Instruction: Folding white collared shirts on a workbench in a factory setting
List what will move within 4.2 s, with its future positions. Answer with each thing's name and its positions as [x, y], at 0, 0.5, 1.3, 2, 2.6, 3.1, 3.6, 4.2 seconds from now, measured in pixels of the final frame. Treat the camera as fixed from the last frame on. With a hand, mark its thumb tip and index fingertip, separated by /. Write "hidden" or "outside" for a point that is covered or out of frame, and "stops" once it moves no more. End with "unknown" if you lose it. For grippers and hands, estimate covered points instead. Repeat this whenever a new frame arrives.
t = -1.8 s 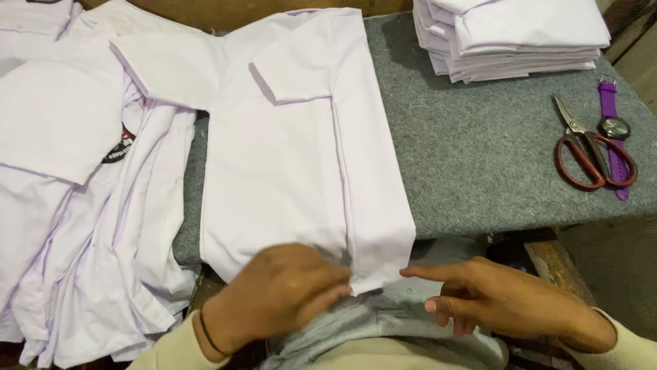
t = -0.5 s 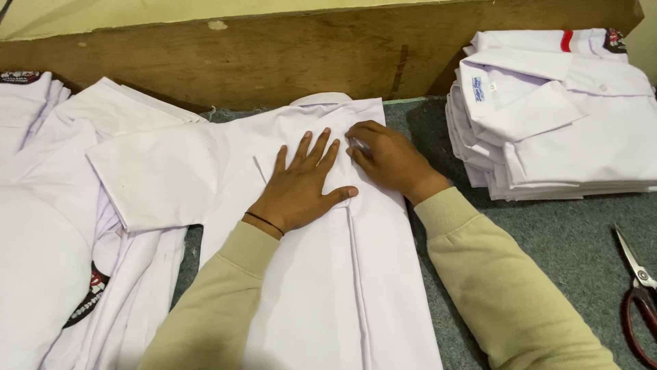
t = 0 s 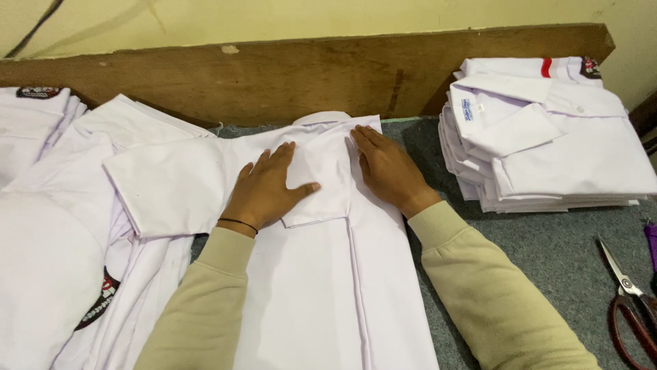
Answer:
left hand: [318, 184]/[292, 147] [271, 146]/[265, 150] [328, 160]/[300, 125] [345, 212]/[333, 185] [289, 153]/[283, 143] [296, 151]/[292, 146] [292, 152]/[293, 141] [283, 154]/[284, 147]
right hand: [360, 152]/[350, 133] [344, 150]/[351, 133] [349, 166]/[335, 156] [346, 154]/[343, 147] [316, 166]/[319, 151] [300, 170]/[309, 158] [297, 202]/[283, 171] [320, 205]/[320, 187]

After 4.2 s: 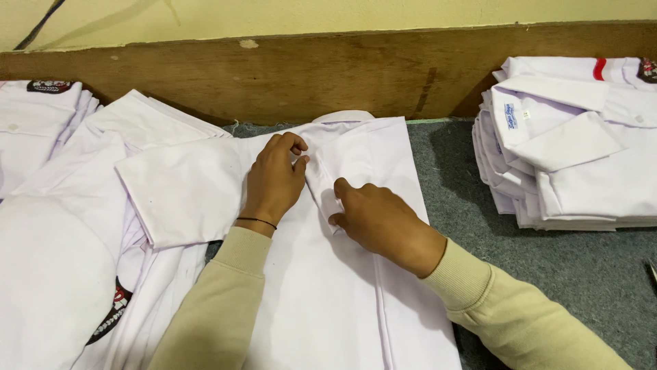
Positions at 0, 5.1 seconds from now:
white short-sleeved collared shirt: [347, 277] [379, 293]
right hand: [342, 217]/[341, 197] [307, 115]/[315, 128]

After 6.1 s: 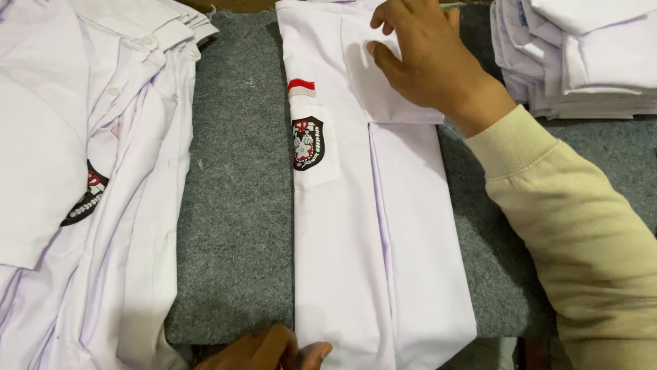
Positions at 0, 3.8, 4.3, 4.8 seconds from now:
white short-sleeved collared shirt: [372, 180] [359, 189] [362, 183] [362, 190]
right hand: [375, 48]/[377, 30] [270, 2]/outside [275, 8]/outside outside

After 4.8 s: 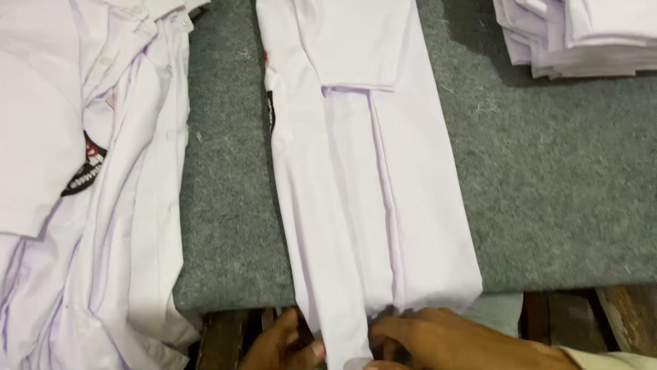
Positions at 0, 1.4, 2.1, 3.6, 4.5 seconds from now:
white short-sleeved collared shirt: [368, 154] [379, 195] [377, 185] [382, 208] [384, 177]
left hand: [321, 344]/[329, 303] outside outside outside [304, 302]/[307, 294]
right hand: outside/[369, 353] outside outside/[448, 359] [484, 362]/[478, 339] [516, 309]/[491, 290]

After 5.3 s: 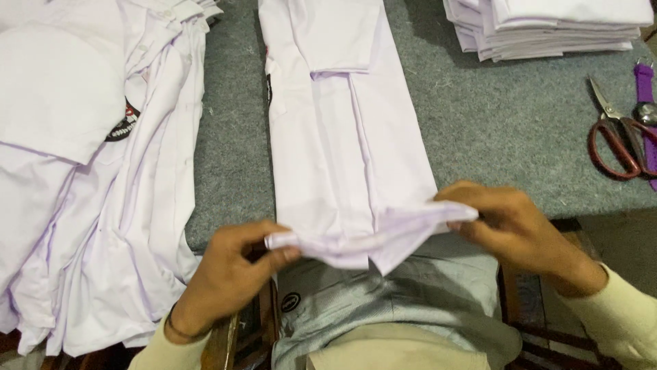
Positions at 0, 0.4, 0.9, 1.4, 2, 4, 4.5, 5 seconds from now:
white short-sleeved collared shirt: [345, 123] [348, 126] [344, 130] [337, 117] [333, 117] [340, 125] [336, 102] [344, 135]
left hand: [300, 254]/[301, 244] [312, 313]/[316, 292] [255, 13]/[255, 42] outside [265, 12]/[238, 1] unknown
right hand: [453, 223]/[432, 220] [469, 263]/[437, 250] outside outside outside outside [326, 201]/[350, 203] [340, 291]/[342, 290]

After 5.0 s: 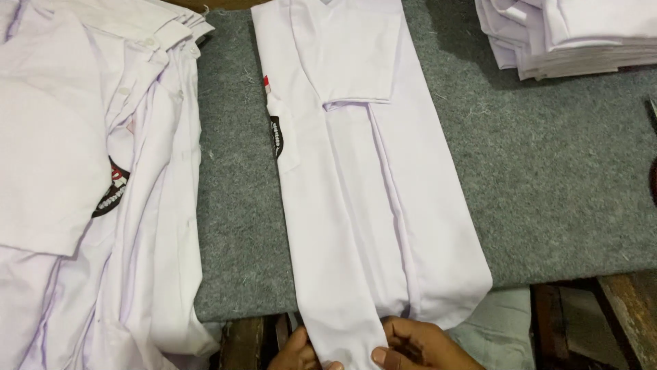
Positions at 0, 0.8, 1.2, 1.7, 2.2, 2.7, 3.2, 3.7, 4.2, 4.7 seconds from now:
white short-sleeved collared shirt: [364, 164] [372, 191] [373, 185] [373, 193] [370, 192] [365, 183] [359, 164] [364, 162] [360, 154] [359, 145]
left hand: [340, 361]/[328, 322] outside/[354, 350] outside/[352, 347] outside/[349, 342] outside/[349, 341] outside/[338, 333] unknown
right hand: [374, 357]/[376, 354] outside outside/[372, 361] outside/[328, 318] [330, 269]/[329, 201] [278, 152]/[274, 106] [249, 78]/[260, 47] [335, 13]/outside [365, 12]/[377, 14] [370, 11]/[384, 16]

